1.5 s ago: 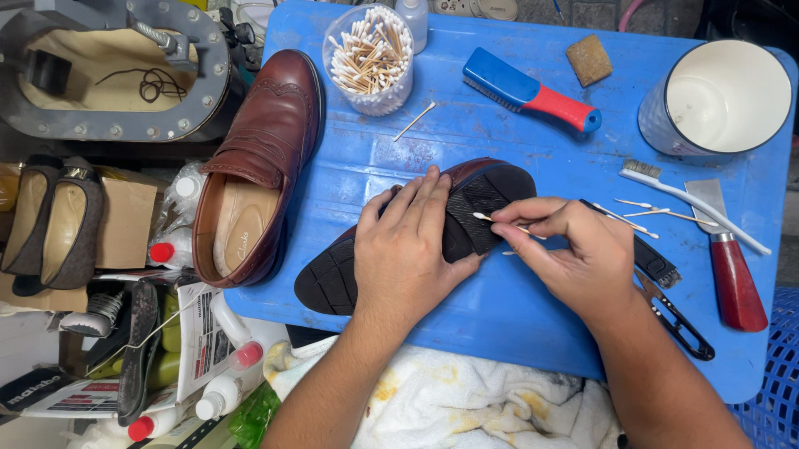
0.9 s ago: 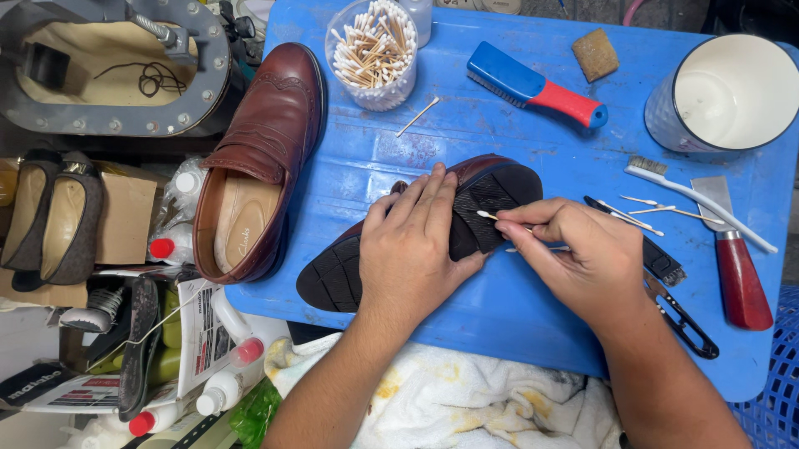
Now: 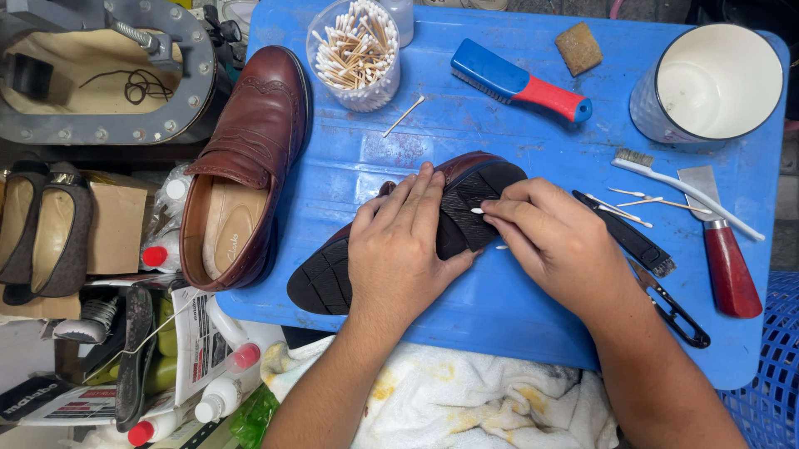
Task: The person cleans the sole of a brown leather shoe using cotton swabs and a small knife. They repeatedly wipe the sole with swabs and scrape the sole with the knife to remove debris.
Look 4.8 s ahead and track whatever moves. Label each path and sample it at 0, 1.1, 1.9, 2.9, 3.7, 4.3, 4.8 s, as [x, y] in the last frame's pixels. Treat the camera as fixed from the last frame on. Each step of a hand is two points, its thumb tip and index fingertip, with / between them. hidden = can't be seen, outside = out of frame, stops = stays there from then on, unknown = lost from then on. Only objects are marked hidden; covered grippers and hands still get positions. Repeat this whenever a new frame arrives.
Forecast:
wooden cotton swab: [507, 220] [498, 221] [503, 223] [491, 221] [480, 225] [483, 221] [493, 222]
right hand: [490, 222]/[491, 206] [482, 231]/[481, 216] [482, 233]/[488, 219] [470, 232]/[474, 219] [462, 232]/[471, 223] [465, 227]/[470, 218] [472, 227]/[479, 216]

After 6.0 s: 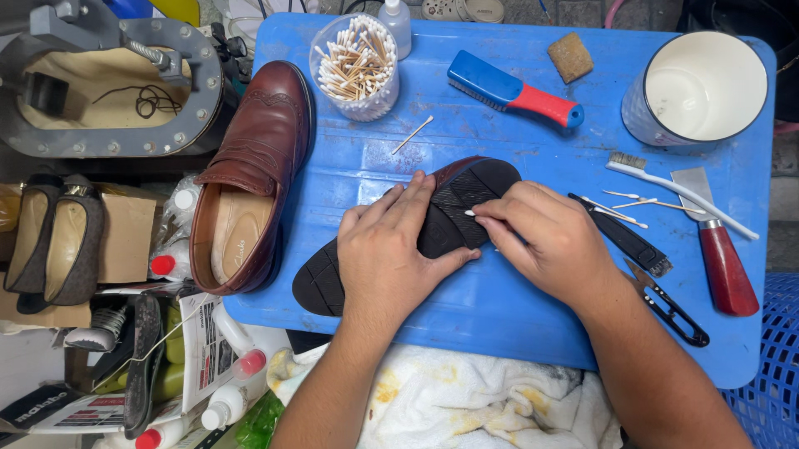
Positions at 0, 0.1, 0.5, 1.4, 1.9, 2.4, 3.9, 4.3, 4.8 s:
left hand: [476, 256]/[428, 174] [476, 257]/[429, 176] [475, 257]/[429, 178] [473, 258]/[428, 177] [474, 258]/[429, 178] [475, 259]/[429, 178] [471, 229]/[466, 196] [452, 220]/[446, 212] [468, 253]/[433, 192]
right hand: [485, 223]/[485, 211] [484, 223]/[485, 211] [481, 226]/[485, 215] [476, 233]/[476, 216] [474, 230]/[476, 214] [481, 229]/[486, 215] [496, 220]/[501, 211] [498, 223]/[501, 213] [492, 224]/[493, 212]

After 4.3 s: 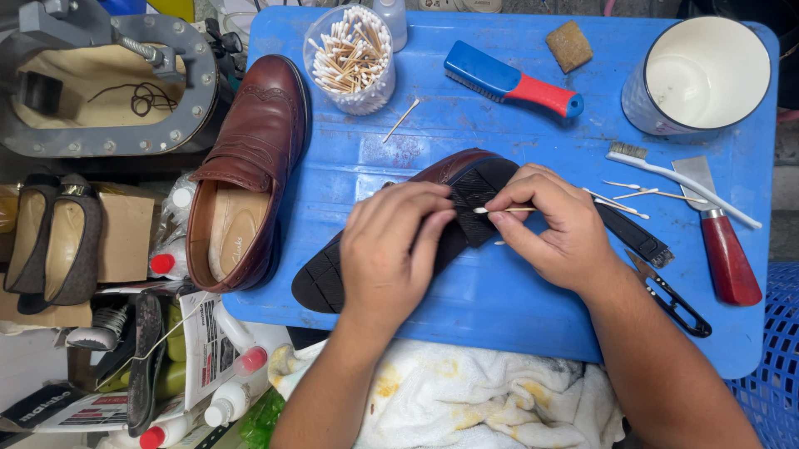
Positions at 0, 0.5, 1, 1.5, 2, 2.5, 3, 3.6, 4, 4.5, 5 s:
wooden cotton swab: [511, 210] [503, 211] [504, 209] [503, 209] [491, 210] [487, 211] [485, 211] [493, 218] [532, 193] [525, 205] [530, 203]
left hand: [447, 214]/[442, 205] [465, 247]/[429, 186] [464, 241]/[431, 188] [465, 237]/[429, 185] [462, 235]/[429, 186] [460, 232]/[430, 184] [456, 232]/[429, 185] [457, 236]/[428, 189] [441, 222]/[423, 184] [438, 228]/[431, 189] [450, 206]/[441, 194]
right hand: [496, 216]/[498, 206] [489, 218]/[489, 205] [484, 217]/[486, 205] [483, 220]/[484, 206] [473, 219]/[477, 206] [465, 220]/[474, 210] [464, 220]/[475, 211] [468, 223]/[479, 216] [513, 193]/[519, 187] [515, 209]/[517, 198] [519, 204]/[524, 196]

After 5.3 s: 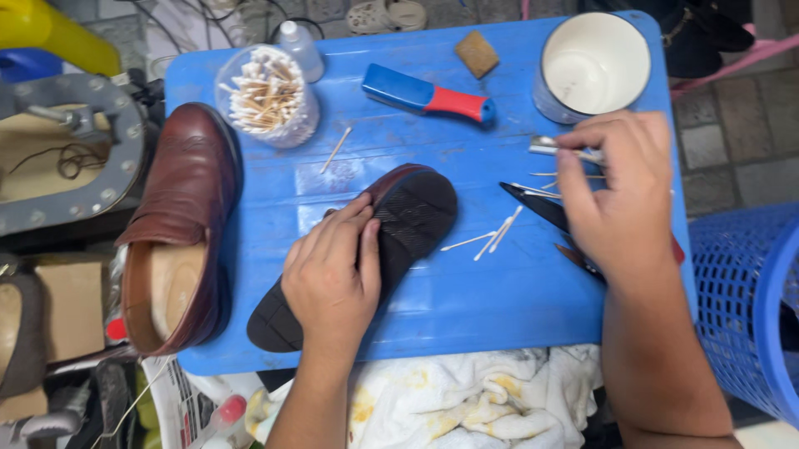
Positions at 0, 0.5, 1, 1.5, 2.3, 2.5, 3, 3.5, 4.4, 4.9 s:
wooden cotton swab: hidden hidden hidden [514, 219] [627, 60] [601, 77] [611, 61] [420, 221] [420, 227] [411, 227]
left hand: [373, 222]/[369, 215] [375, 220]/[371, 215] [375, 226]/[370, 223] [359, 229]/[360, 224] [361, 237]/[364, 227] [362, 236]/[367, 224] [378, 238]/[368, 221] [409, 251]/[359, 220] stops
right hand: [562, 158]/[569, 153] [527, 226]/[525, 211] [521, 240]/[508, 230] [539, 213]/[530, 205] [626, 58]/[627, 66] [605, 83]/[605, 82] [596, 76]/[602, 72] [417, 230]/[424, 221] [410, 228]/[428, 227] [405, 231]/[424, 229]

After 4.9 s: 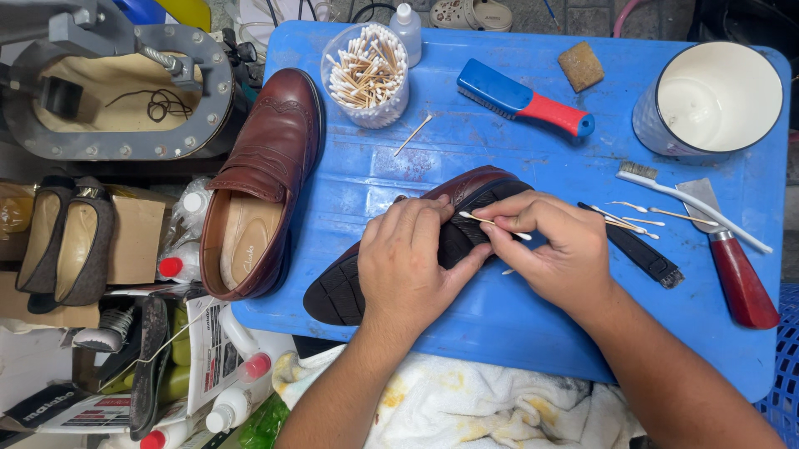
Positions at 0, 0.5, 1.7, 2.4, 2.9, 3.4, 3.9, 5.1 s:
wooden cotton swab: [496, 226] [497, 227] [584, 223] [766, 189] [719, 96] [505, 219] [503, 221] [498, 222]
right hand: [488, 228]/[509, 231] [489, 228]/[513, 233] [574, 231]/[594, 223] [733, 184]/[748, 188] [713, 97]/[731, 89] [499, 217]/[516, 224] [495, 215]/[514, 227] [488, 216]/[514, 229]

